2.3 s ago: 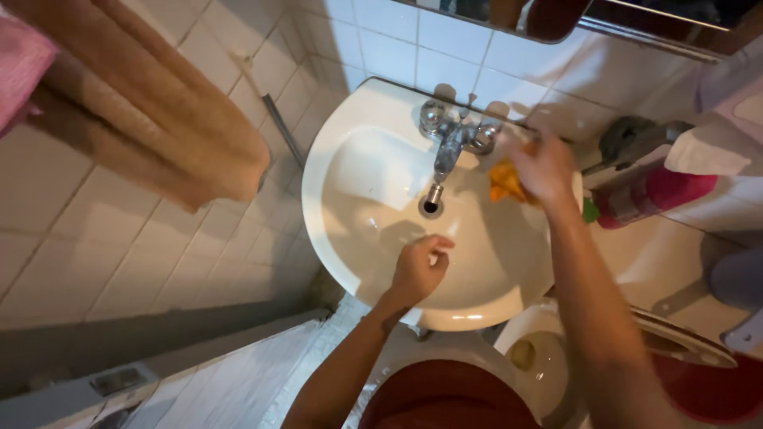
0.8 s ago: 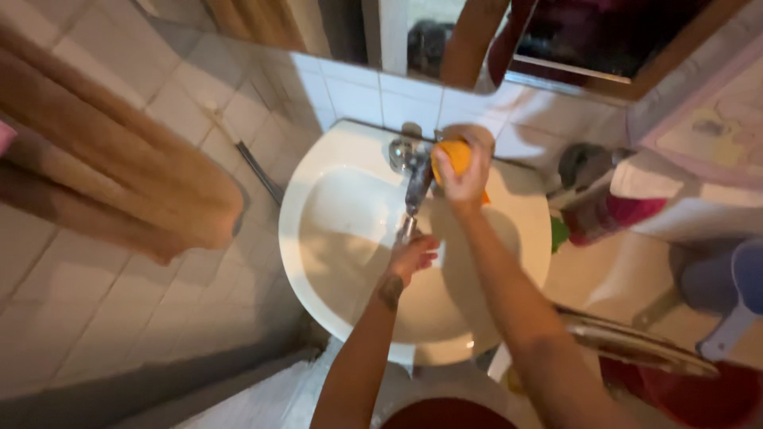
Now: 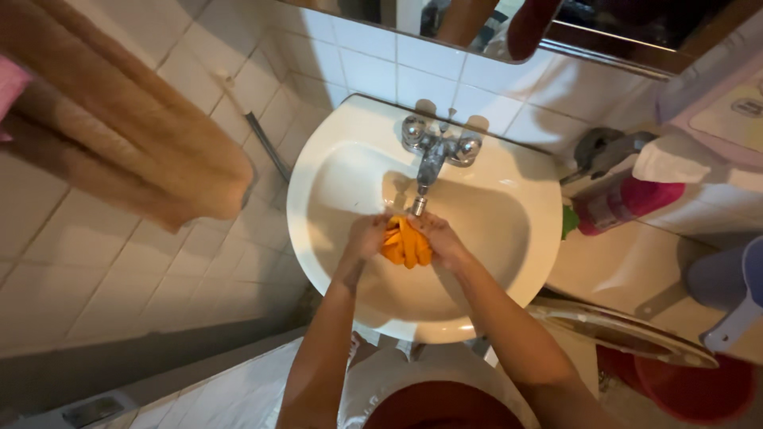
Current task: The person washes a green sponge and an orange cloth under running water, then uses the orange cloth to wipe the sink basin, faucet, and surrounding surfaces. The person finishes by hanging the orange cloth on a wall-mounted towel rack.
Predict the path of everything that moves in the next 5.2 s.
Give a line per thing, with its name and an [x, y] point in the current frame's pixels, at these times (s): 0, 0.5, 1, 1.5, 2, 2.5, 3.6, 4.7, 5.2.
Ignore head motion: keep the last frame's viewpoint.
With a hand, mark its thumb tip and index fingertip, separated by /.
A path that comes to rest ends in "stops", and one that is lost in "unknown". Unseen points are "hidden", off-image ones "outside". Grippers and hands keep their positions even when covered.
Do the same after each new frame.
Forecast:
orange cloth: [407, 243] [387, 215] [408, 208] [395, 231] [421, 200] [401, 234] [395, 238] [412, 220] [391, 234]
left hand: [389, 214]/[388, 225] [365, 193]/[368, 171] [384, 195]/[404, 166] [359, 182]/[367, 171] [404, 164]/[426, 143] [366, 194]/[372, 187] [390, 220]/[387, 228] [409, 212]/[413, 175] [369, 199]/[377, 188]
right hand: [413, 216]/[405, 215] [407, 225]/[397, 225] [413, 192]/[393, 182] [414, 223]/[404, 219] [410, 197]/[395, 192] [419, 211]/[408, 210] [400, 257]/[402, 234] [382, 227]/[374, 219] [414, 208]/[396, 208]

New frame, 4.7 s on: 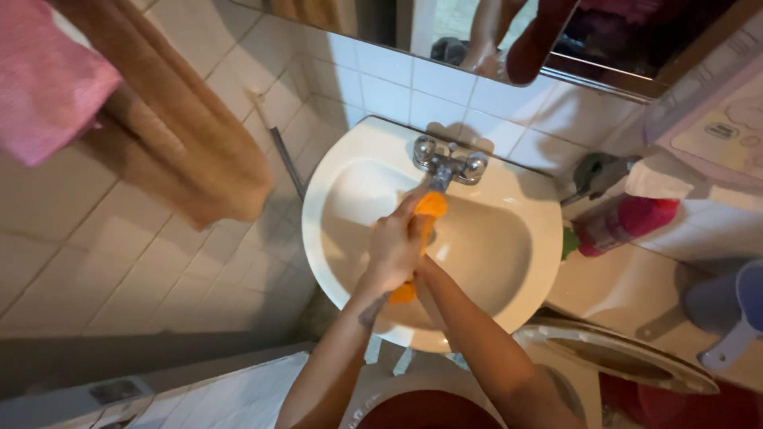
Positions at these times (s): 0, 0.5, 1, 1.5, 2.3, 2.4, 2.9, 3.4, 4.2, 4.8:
orange cloth: [422, 232] [401, 247] [417, 245] [403, 250] [417, 251] [423, 254] [407, 253] [385, 259] [358, 132] [366, 191]
left hand: [420, 219]/[424, 187] [382, 211]/[389, 202] [413, 226]/[419, 228] [398, 231]/[391, 230] [413, 225]/[423, 225] [420, 227]/[419, 223] [415, 228]/[421, 229] [387, 224]/[386, 223] [368, 151]/[358, 125] [385, 214]/[398, 192]
right hand: [392, 241]/[385, 234] [424, 224]/[406, 224] [417, 242]/[416, 249] [410, 229]/[409, 232] [433, 227]/[423, 228] [433, 229]/[416, 230] [388, 270]/[392, 252] [371, 267]/[375, 245] [413, 241]/[416, 219] [481, 281]/[484, 268]

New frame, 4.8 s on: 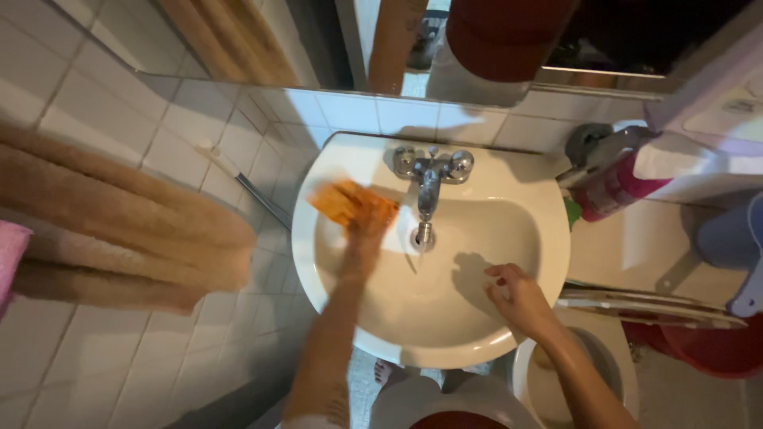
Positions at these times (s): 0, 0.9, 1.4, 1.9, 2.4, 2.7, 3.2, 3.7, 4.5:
orange cloth: [349, 205] [409, 243] [408, 256] [423, 254] [409, 245] [412, 256] [424, 266] [417, 274] hidden
left hand: [375, 225]/[384, 199] [420, 238]/[412, 244] [391, 239]/[392, 230] [416, 232]/[428, 231] [420, 262]/[417, 253] [390, 244]/[384, 233] [424, 244]/[416, 226] [426, 267]/[428, 255] [373, 218]/[383, 229]
right hand: [489, 285]/[489, 269] [418, 237]/[400, 244] [423, 225]/[409, 227] [429, 254]/[429, 264] [424, 235]/[407, 236] [432, 238]/[417, 235] [423, 251]/[407, 255] [412, 287]/[402, 286] [377, 271]/[378, 246]

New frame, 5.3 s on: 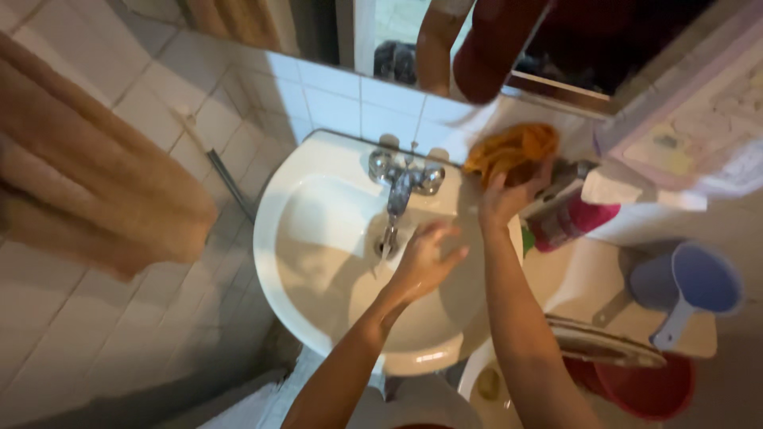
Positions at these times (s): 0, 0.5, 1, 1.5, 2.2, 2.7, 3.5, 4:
orange cloth: [513, 153] [442, 123] [370, 77] [350, 104] [495, 145] [408, 192] [433, 183] [440, 217]
left hand: [466, 250]/[457, 229] [411, 264]/[411, 259] [399, 209]/[386, 196] [378, 224]/[375, 219] [361, 232]/[362, 230] [368, 246]/[366, 243] [381, 251]/[384, 246] [380, 242]/[380, 236]
right hand: [506, 170]/[551, 154] [477, 167]/[485, 140] [370, 134]/[351, 121] [343, 134]/[326, 131] [458, 170]/[442, 161] [401, 183]/[392, 157] [439, 187]/[449, 170] [440, 237]/[434, 210]

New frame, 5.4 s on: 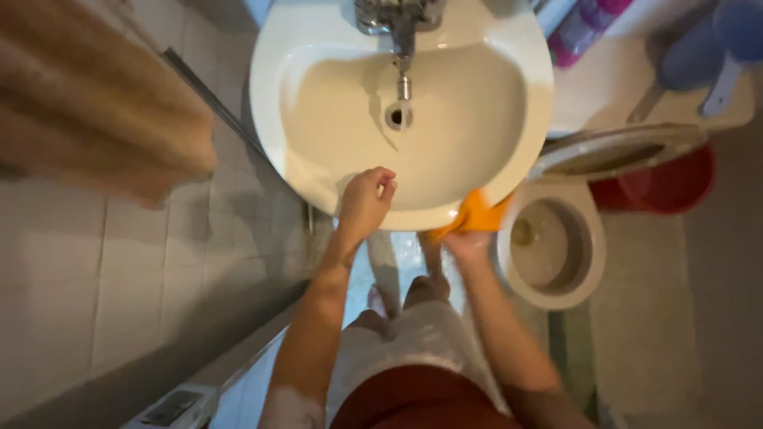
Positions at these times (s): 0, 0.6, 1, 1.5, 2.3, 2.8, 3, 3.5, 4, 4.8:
orange cloth: [475, 216] [443, 207] [379, 172] [336, 132] [255, 68] [264, 6] [283, 19] [437, 165] [506, 2] [423, 114]
left hand: [395, 182]/[392, 176] [360, 184]/[362, 188] [298, 159]/[307, 154] [252, 175]/[243, 161] [285, 96]/[235, 64] [259, 16]/[246, 8] [309, 71]/[298, 37] [455, 189]/[451, 165] [553, 21]/outside [427, 108]/[410, 91]
right hand: [487, 200]/[459, 186] [439, 223]/[447, 203] [399, 211]/[361, 203] [331, 183]/[317, 171] [389, 171]/[376, 158] [500, 160]/[498, 150] [510, 152]/[508, 139] [608, 155]/[607, 147] [627, 119]/[624, 112] [459, 113]/[453, 99]

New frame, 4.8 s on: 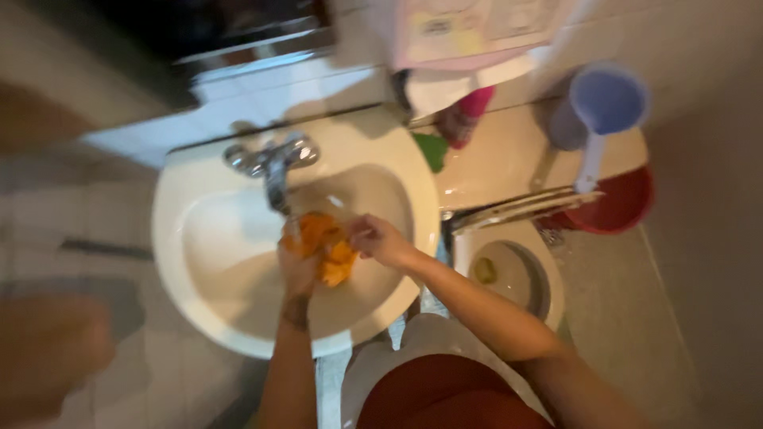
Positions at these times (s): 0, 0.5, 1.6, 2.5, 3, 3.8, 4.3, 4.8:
orange cloth: [322, 245] [308, 247] [315, 245] [273, 240] [295, 245] [315, 262] [342, 254] [331, 248]
left hand: [323, 241]/[306, 227] [306, 257]/[280, 236] [289, 229]/[319, 221] [284, 232]/[276, 226] [314, 226]/[312, 224] [274, 248]/[303, 233] [309, 238]/[338, 227] [342, 229]/[343, 229]
right hand: [353, 241]/[347, 227] [320, 237]/[317, 237] [305, 248]/[316, 249] [305, 167]/[277, 142] [294, 150]/[299, 135] [321, 238]/[308, 244] [331, 228]/[327, 238] [334, 252]/[317, 239]

